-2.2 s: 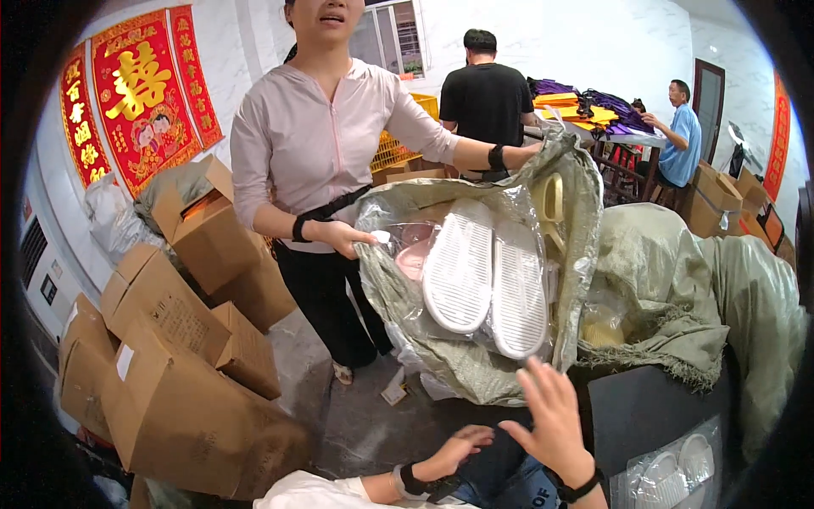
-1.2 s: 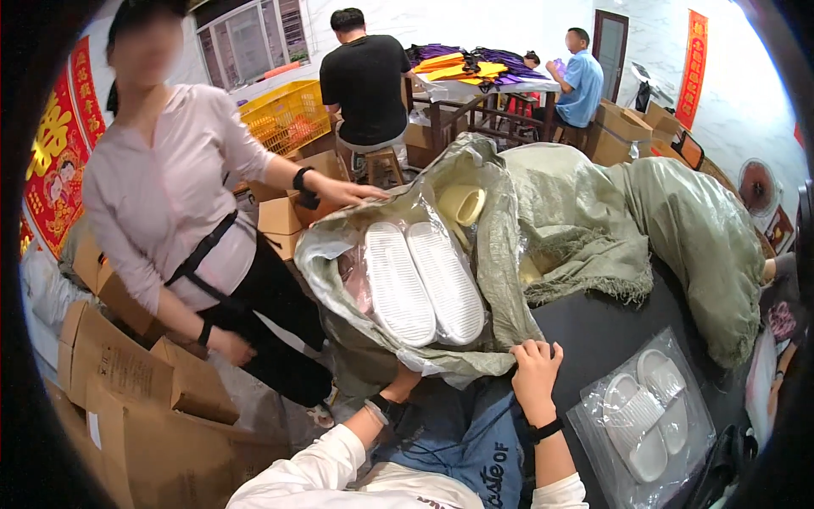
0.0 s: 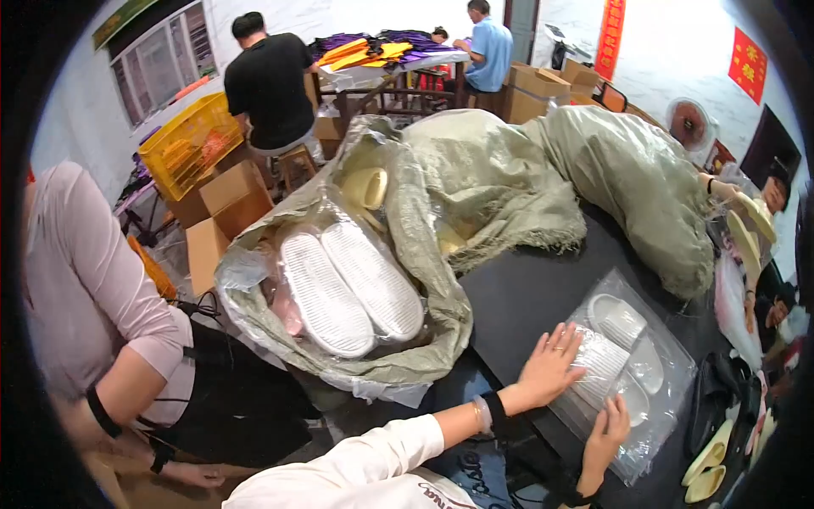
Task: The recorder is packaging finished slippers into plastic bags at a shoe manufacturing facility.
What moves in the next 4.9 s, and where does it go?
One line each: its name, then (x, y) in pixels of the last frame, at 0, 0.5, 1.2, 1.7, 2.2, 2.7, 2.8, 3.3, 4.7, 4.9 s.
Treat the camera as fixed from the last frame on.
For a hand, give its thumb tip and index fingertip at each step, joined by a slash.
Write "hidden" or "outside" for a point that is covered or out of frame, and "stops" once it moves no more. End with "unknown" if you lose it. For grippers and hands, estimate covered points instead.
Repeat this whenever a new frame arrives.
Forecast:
left hand: (582, 369)/(579, 331) (571, 369)/(569, 333) (556, 343)/(559, 317) (552, 347)/(557, 315) (558, 358)/(560, 328) (565, 366)/(564, 330) stops
right hand: (602, 412)/(608, 399) (593, 410)/(600, 396) (644, 456)/(670, 453) unknown

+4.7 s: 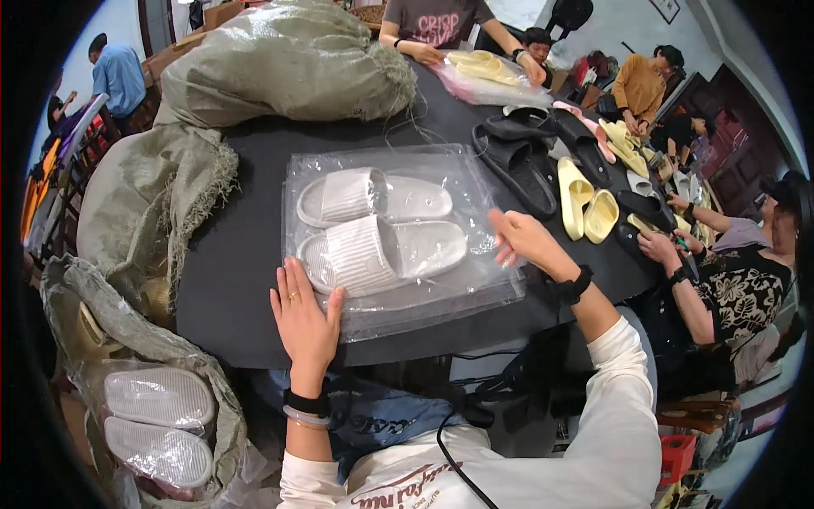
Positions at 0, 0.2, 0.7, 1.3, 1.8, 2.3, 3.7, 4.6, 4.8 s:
pair of white slippers: (379, 229) (379, 229) (379, 229) (375, 230) (472, 216) (573, 128) (375, 264) (598, 191) (587, 198)
right hand: (488, 222)/(497, 237) (495, 208)/(487, 224) (497, 204)/(472, 218) (404, 243)/(388, 212) (486, 214)/(481, 206) (588, 135)/(581, 124) (372, 254)/(370, 247) (570, 168)/(569, 162) (423, 173)/(417, 169)

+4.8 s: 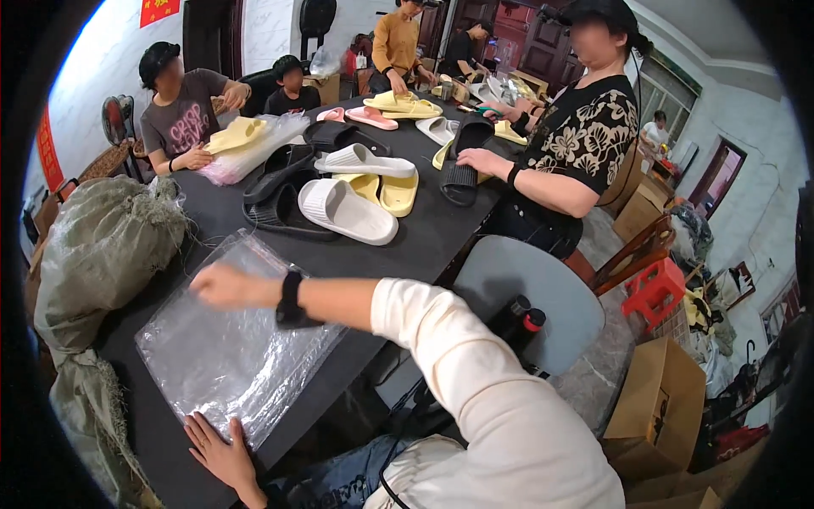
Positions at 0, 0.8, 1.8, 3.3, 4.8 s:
pair of yellow slippers: (145, 502) (145, 502) (145, 502) hidden outside
left hand: (234, 420)/(197, 412) (248, 415)/(202, 413) (162, 455)/(165, 459) unknown
right hand: (209, 288)/(205, 287) (195, 363)/(189, 368) (217, 345)/(210, 348) (196, 367)/(190, 373) (208, 304)/(202, 301)

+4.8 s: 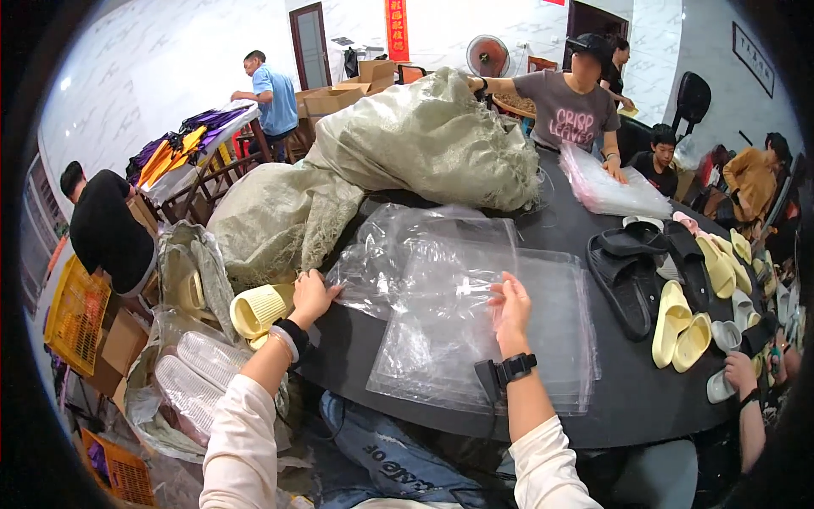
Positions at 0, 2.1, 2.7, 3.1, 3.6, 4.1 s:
clear plastic bag: (422, 261) (479, 316) stops
left hand: (336, 288)/(317, 278) (448, 365)/(423, 323) (458, 374)/(433, 327) (457, 373)/(430, 328) (461, 366)/(430, 324) (454, 354)/(434, 319)
right hand: (506, 280)/(503, 272) (583, 351)/(565, 342) (568, 311)/(567, 286) (533, 299)/(523, 284) (457, 289)/(452, 273) (286, 357)/(271, 329)

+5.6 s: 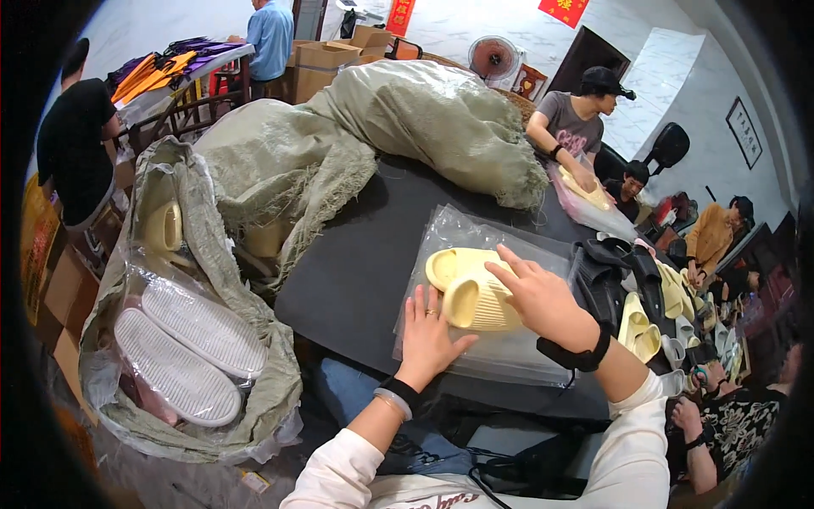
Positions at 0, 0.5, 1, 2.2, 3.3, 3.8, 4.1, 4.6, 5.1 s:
pair of yellow slippers: (477, 288) (485, 287) (493, 298) (473, 292) (512, 342) (591, 316) hidden hidden hidden
left hand: (472, 337)/(446, 293) (469, 338)/(440, 288) (464, 335)/(441, 291) (470, 342)/(435, 294) (461, 342)/(425, 293) (454, 340)/(416, 291) (482, 337)/(446, 288) (470, 335)/(435, 287) (348, 331)/(303, 307)
right hand: (513, 298)/(494, 269) (512, 323)/(519, 282) (508, 313)/(504, 294) (473, 276)/(465, 266) (521, 328)/(522, 318) (616, 314)/(615, 310) (568, 230)/(563, 227) (457, 294)/(447, 293) (457, 297)/(449, 293)

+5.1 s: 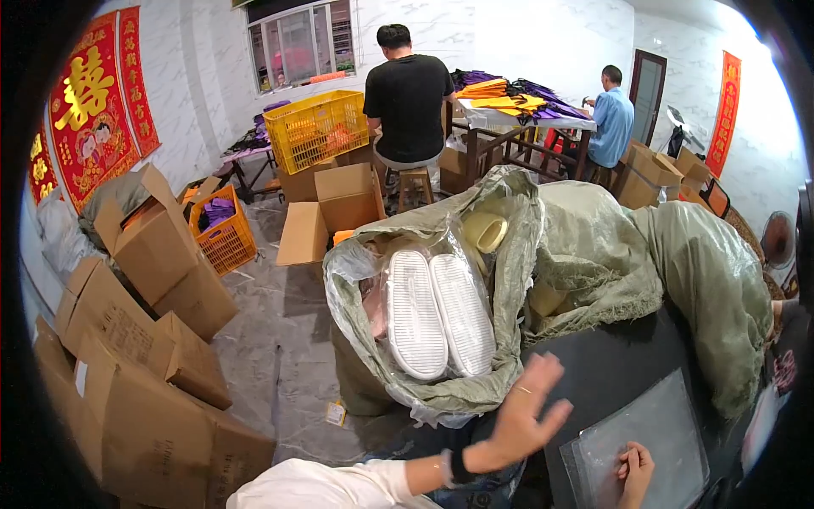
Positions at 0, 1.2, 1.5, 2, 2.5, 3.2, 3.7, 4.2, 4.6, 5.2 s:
bagged pair of white slippers: (439, 313) (452, 313) (440, 272) (690, 351) (647, 463) (660, 458) (662, 470) (661, 475) (653, 466) (648, 464)
left hand: (565, 405)/(557, 366) (425, 331)/(407, 321) (409, 312)/(384, 298) (595, 410)/(585, 386) (583, 423)/(590, 400) (603, 405)/(607, 402) (610, 425)/(631, 402) (591, 445)/(608, 408) (599, 449)/(618, 420) (598, 452)/(614, 424)
right hand: (631, 452)/(629, 446) (634, 452)/(628, 448) (630, 454)/(625, 450) (699, 468)/(688, 450) (699, 505)/(698, 501) (689, 483)/(685, 481) outside (703, 504)/(704, 493) outside/(645, 503) (651, 470)/(653, 461)

